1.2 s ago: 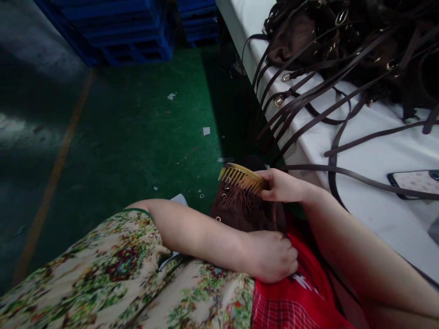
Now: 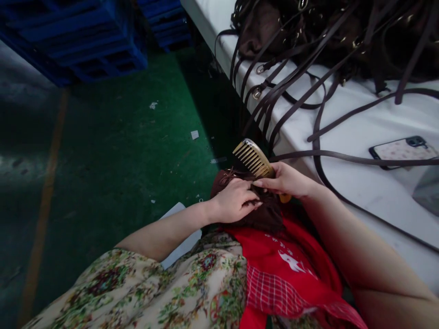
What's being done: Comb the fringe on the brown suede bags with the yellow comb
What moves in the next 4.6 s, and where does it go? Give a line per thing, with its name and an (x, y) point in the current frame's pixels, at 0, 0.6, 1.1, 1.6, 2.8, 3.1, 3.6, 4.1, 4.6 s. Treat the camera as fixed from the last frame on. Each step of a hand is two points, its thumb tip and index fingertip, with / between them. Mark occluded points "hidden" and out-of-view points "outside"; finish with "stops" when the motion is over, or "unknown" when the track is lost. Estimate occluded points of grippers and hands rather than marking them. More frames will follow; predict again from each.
yellow wide-tooth comb: (257, 162) (306, 164) (279, 159) (263, 160) (294, 152) (286, 163) (270, 186) (269, 191) (268, 195)
brown suede fringed bag: (250, 201) (241, 183) (236, 165) (231, 192) (253, 201) (247, 204) (251, 209) (249, 210) (246, 216)
left hand: (259, 205)/(259, 210) (229, 140)/(228, 150) (198, 123)/(201, 126) (178, 169)/(175, 173) (282, 208)/(280, 214) (280, 191)/(274, 200) (283, 193)/(276, 203) (287, 201)/(271, 215) (280, 201)/(268, 211)
right hand: (257, 187)/(261, 186) (292, 179)/(289, 173) (262, 180)/(269, 169) (253, 184)/(254, 181) (284, 172)/(285, 177) (278, 177)/(279, 181) (279, 197)/(275, 201) (287, 195)/(284, 201) (281, 206)/(275, 202)

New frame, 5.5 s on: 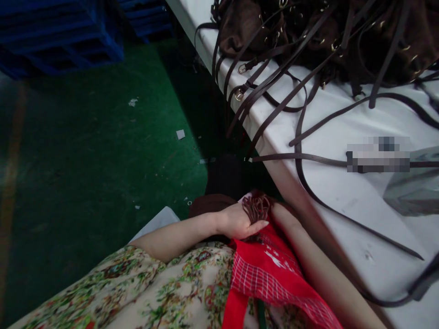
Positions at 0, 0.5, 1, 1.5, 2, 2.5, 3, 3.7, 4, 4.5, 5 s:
yellow wide-tooth comb: (253, 204) (254, 203) (271, 181) (248, 206) (280, 179) (245, 200) (254, 197) (269, 181) (282, 175) (242, 200) hidden
brown suede fringed bag: (219, 218) (220, 213) (219, 217) (216, 213) (223, 217) (220, 213) (211, 212) (215, 228) (212, 227) (215, 223) (223, 228)
left hand: (267, 224)/(270, 222) (269, 226)/(266, 228) (258, 211)/(250, 221) (255, 228)/(257, 231) (244, 185)/(238, 197) (231, 171)/(228, 183) (240, 175)/(227, 178) (255, 233)/(252, 236) (251, 210)/(246, 216) (256, 210)/(245, 219) (261, 216)/(250, 224)
right hand: (266, 201)/(268, 208) (266, 213)/(269, 216) (277, 196)/(275, 203) (260, 215)/(261, 220) (281, 197)/(277, 198) (245, 219)/(242, 200) (248, 221)/(250, 219) (264, 205)/(271, 207) (273, 190)/(274, 191) (250, 210)/(250, 212) unknown

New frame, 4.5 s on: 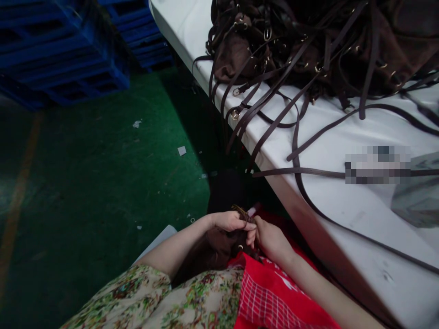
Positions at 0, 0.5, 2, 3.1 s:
yellow wide-tooth comb: (245, 216) hidden (251, 208) (261, 205)
brown suede fringed bag: (218, 245) (227, 250) (216, 242) (218, 242)
left hand: (259, 228)/(249, 239) (266, 234)/(255, 243) (247, 213)/(242, 222) (247, 210)/(243, 225)

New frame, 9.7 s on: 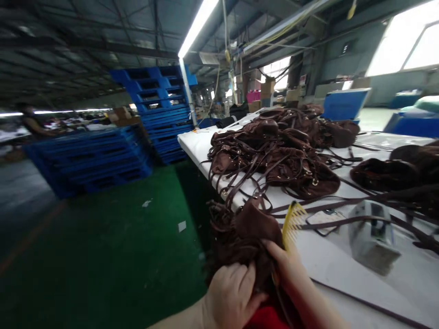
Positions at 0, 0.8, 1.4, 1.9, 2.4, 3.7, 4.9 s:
yellow wide-tooth comb: (292, 228) (248, 249) (248, 252) (257, 256) hidden (268, 245) (239, 270)
brown suede fringed bag: (247, 242) (111, 306) (193, 284) (230, 293) (210, 293) (214, 317) (215, 323)
left hand: (254, 293)/(254, 266) (100, 287)/(98, 298) (174, 284)/(177, 291) (221, 279)/(223, 280) (219, 250)/(231, 235) (239, 307)/(243, 314) (242, 283)/(239, 301)
right hand: (258, 241)/(252, 229) (244, 260)/(244, 255) (237, 263)/(237, 255) (244, 266)/(255, 256) unknown

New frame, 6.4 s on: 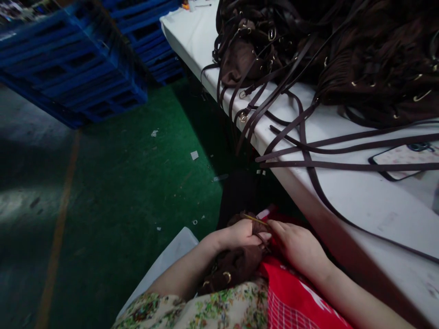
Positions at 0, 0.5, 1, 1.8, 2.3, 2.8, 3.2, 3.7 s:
yellow wide-tooth comb: (257, 220) (272, 204) (259, 227) (275, 206) (252, 213) (251, 227) (253, 219) (268, 216)
brown suede fringed bag: (235, 261) (235, 260) (235, 261) (235, 256) (229, 242) (223, 237) (222, 248) (228, 251)
left hand: (270, 238)/(267, 247) (272, 237)/(273, 238) (269, 238)/(270, 240) (265, 231)/(261, 239) unknown
right hand: (278, 237)/(268, 231) (288, 218)/(283, 216) (281, 243)/(272, 232) (285, 218)/(283, 219) (249, 244)/(247, 217) (250, 261)/(243, 240) (253, 249)/(252, 244) (265, 246)/(274, 256)

